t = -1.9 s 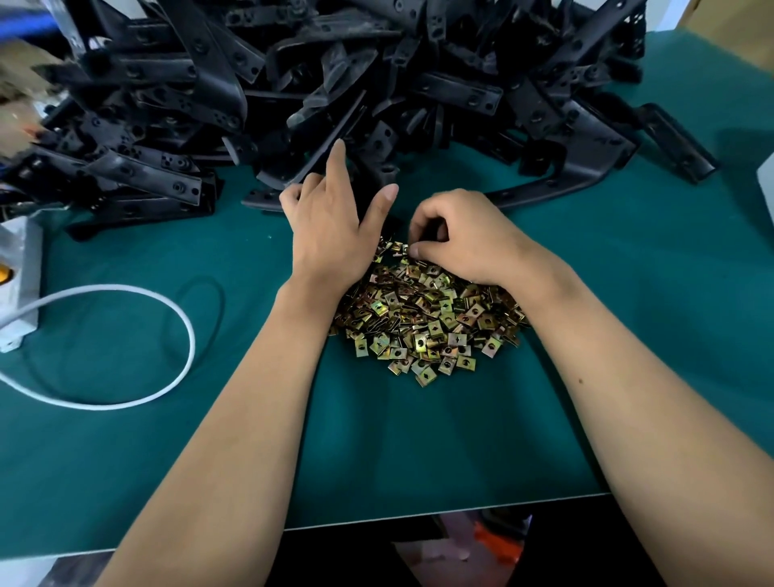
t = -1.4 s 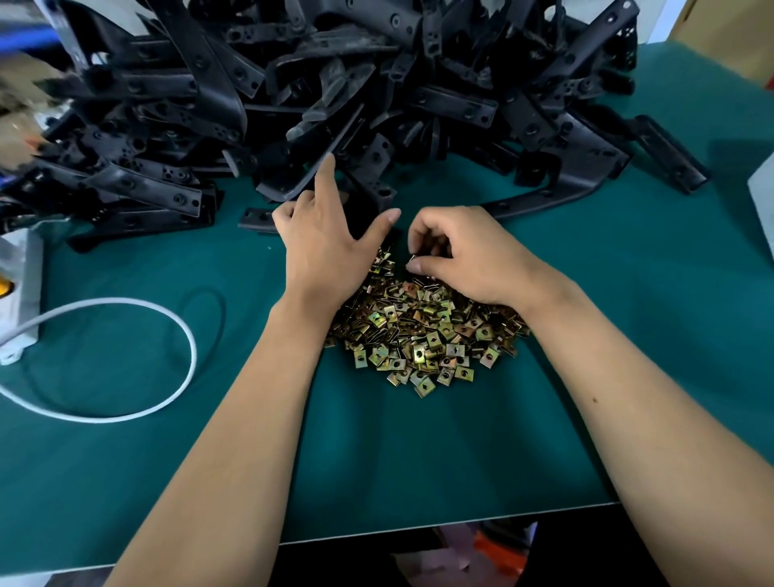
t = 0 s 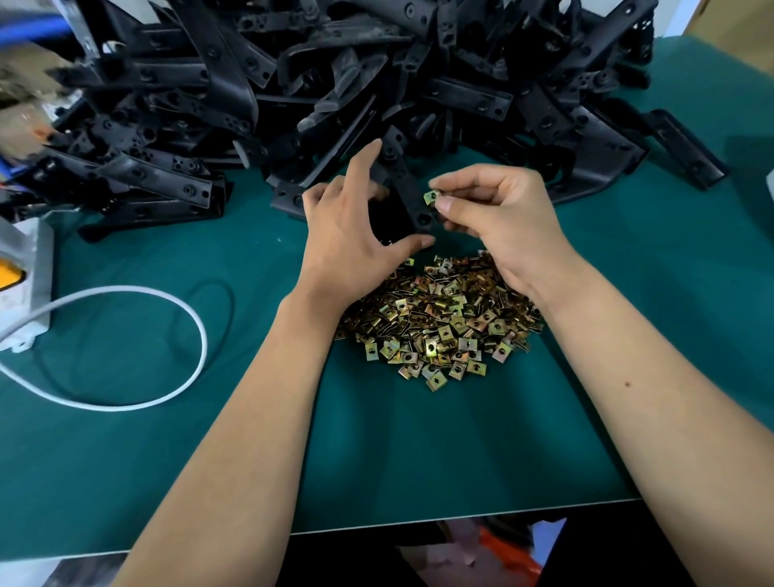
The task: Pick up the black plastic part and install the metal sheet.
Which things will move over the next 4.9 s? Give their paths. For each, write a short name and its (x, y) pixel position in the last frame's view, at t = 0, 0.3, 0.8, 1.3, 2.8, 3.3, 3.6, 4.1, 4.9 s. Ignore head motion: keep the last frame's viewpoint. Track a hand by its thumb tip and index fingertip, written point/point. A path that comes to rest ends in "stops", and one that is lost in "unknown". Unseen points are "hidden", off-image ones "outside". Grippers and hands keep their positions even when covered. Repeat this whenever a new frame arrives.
black plastic bracket: (389, 206) (391, 206) (393, 208) (397, 213) (379, 203) (381, 204) (389, 205) (397, 213) (405, 219)
brass metal clip: (431, 197) (432, 199) (434, 207) (429, 221) (402, 195) (406, 194) (416, 200) (426, 210) (434, 218)
brass metal clip: hidden hidden hidden hidden hidden (443, 194) (446, 183) (447, 194) (461, 189)
left hand: (431, 233)/(372, 145) (432, 235)/(373, 147) (436, 242)/(380, 149) (438, 253)/(392, 152) (417, 223)/(352, 142) (421, 222)/(356, 141) (429, 233)/(370, 146) (435, 242)/(382, 150) (439, 250)/(395, 151)
right hand: (438, 207)/(434, 188) (440, 208)/(436, 189) (437, 212)/(438, 196) (433, 220)/(446, 191) (431, 254)/(432, 243) (446, 195)/(446, 198) (453, 198)/(441, 177) (460, 196)/(444, 183) (460, 169)/(459, 198)

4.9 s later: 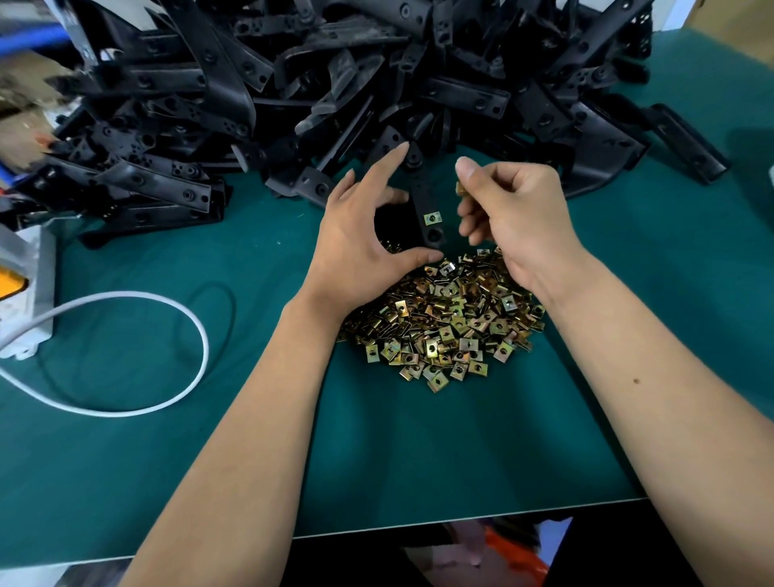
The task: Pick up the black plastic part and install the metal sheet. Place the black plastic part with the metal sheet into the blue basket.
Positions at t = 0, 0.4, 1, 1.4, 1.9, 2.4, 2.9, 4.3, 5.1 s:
black plastic bracket: (404, 220) (408, 225) (411, 226) (413, 227) (419, 224) (404, 205) (411, 192) outside hidden
brass metal clip: (433, 218) (436, 226) (438, 231) (439, 233) (448, 229) (426, 215) hidden hidden hidden
brass metal clip: (460, 189) (444, 189) (444, 191) (442, 193) (440, 191) (414, 179) (420, 167) hidden hidden
left hand: (438, 251)/(392, 152) (438, 260)/(405, 154) (442, 262)/(412, 154) (444, 265)/(415, 156) (449, 258)/(416, 151) (399, 238)/(378, 144) (401, 218)/(386, 129) outside (475, 179)/(477, 152)
right hand: (458, 168)/(458, 198) (452, 187)/(443, 187) (448, 187)/(444, 182) (447, 191)/(463, 178) (445, 179)/(451, 180) (405, 228)/(425, 220) (407, 207)/(427, 193) outside (516, 269)/(521, 257)

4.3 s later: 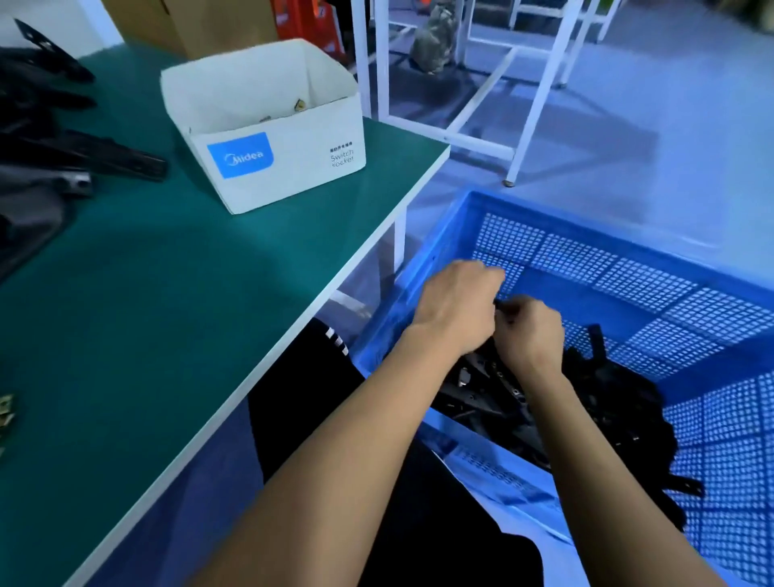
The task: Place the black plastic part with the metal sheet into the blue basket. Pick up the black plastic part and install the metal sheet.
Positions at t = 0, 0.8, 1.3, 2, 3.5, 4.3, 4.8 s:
left hand: (483, 296)/(490, 283) outside outside outside outside outside outside
right hand: (498, 313)/(499, 323) outside outside outside outside outside outside

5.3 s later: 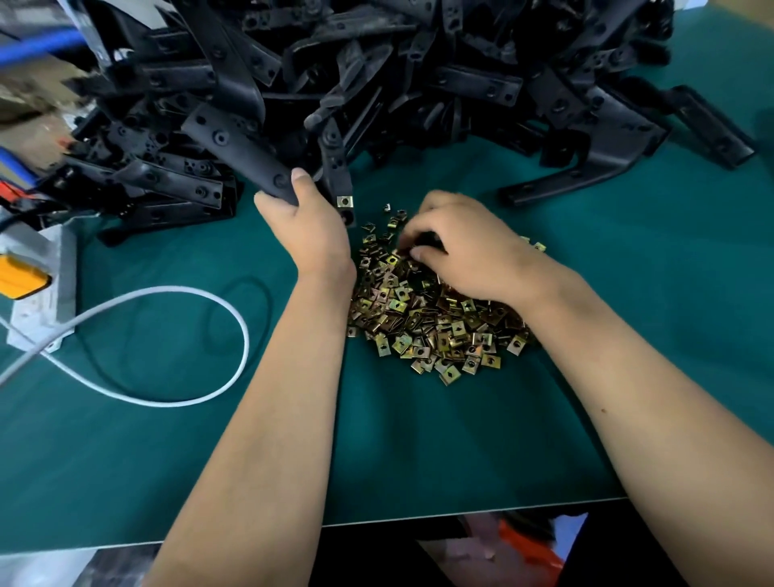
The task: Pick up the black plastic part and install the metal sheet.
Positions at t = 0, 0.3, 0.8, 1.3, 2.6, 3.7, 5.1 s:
black plastic bracket: (305, 191) (309, 190) (328, 191) (359, 183) (355, 189) (383, 192) (393, 203)
brass metal clip: (345, 202) (349, 200) (365, 202) (390, 207) (380, 207) (401, 220) (400, 245)
brass metal clip: hidden hidden hidden (427, 202) (426, 214) (432, 183) (431, 221)
left hand: (297, 178)/(300, 192) (302, 175)/(305, 189) (320, 173)/(321, 190) (358, 159)/(352, 166) (362, 162)/(359, 177) (397, 161)/(390, 173) (417, 196)/(405, 194)
right hand: (410, 250)/(395, 244) (420, 270)/(428, 260) (406, 262)/(405, 251) (434, 201)/(432, 203) (430, 209)/(431, 218) (439, 190)/(454, 162) (430, 238)/(421, 183)

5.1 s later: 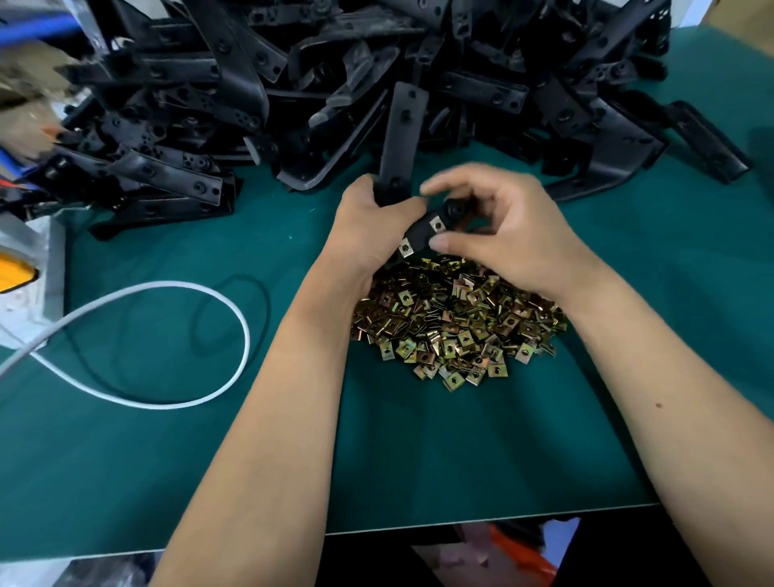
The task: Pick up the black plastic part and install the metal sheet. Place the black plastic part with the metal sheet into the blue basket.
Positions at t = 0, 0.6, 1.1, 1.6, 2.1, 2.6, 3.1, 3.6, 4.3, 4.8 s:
black plastic bracket: (399, 206) (403, 217) (552, 164) outside outside hidden hidden hidden hidden hidden
black plastic bracket: (617, 154) (617, 154) (617, 154) (617, 154) (617, 154) (617, 154) (601, 157) (547, 189) (504, 206) (491, 227)
brass metal clip: (405, 248) (387, 248) (506, 180) outside hidden hidden hidden hidden hidden hidden
brass metal clip: (437, 225) (424, 235) (559, 186) outside hidden hidden hidden hidden hidden hidden
left hand: (423, 199)/(410, 196) (400, 203)/(402, 213) (512, 193)/(513, 162) outside outside outside (499, 208)/(504, 189) (482, 187)/(488, 192) (536, 154)/(505, 117) (525, 230)/(502, 182)
right hand: (436, 241)/(429, 186) (419, 247)/(420, 222) (557, 201)/(572, 177) outside outside outside (508, 211)/(500, 193) (533, 189)/(570, 172) (494, 206)/(487, 193) (551, 202)/(522, 198)

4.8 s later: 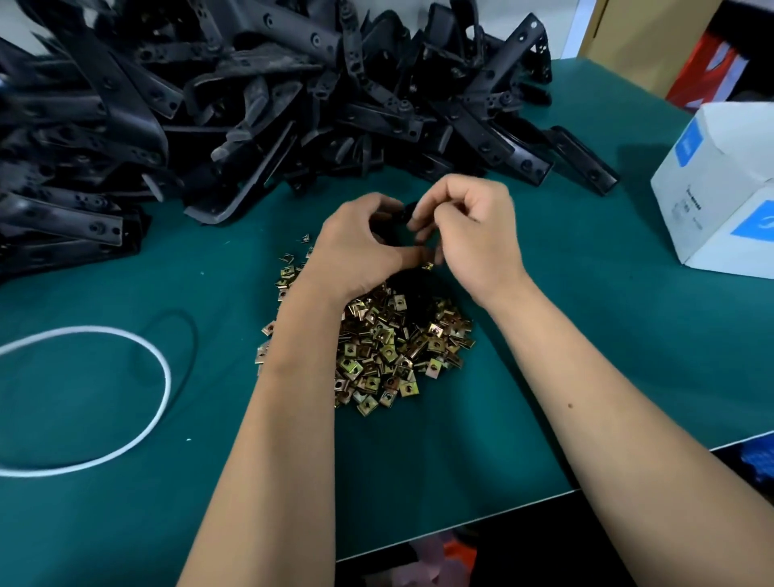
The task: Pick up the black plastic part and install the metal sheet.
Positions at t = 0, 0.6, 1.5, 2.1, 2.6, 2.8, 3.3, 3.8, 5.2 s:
black plastic bracket: (405, 248) (303, 218) (271, 227) (292, 257) (307, 243) (305, 244) (310, 250) (310, 245) (294, 237)
brass metal clip: hidden hidden hidden hidden (380, 241) (377, 243) (379, 245) (359, 249) (372, 244)
left hand: (428, 251)/(406, 207) (283, 171)/(298, 210) (243, 181)/(233, 160) (316, 210)/(249, 203) (352, 225)/(281, 191) (343, 226)/(271, 184) (345, 237)/(285, 175) (368, 252)/(328, 183) (373, 251)/(336, 214)
right hand: (447, 223)/(418, 222) (390, 271)/(403, 269) (379, 260)/(372, 252) (358, 288)/(365, 277) (383, 249)/(376, 236) (377, 248)/(379, 239) (380, 232)/(372, 240) (362, 248)/(363, 247) (378, 239)/(376, 238)

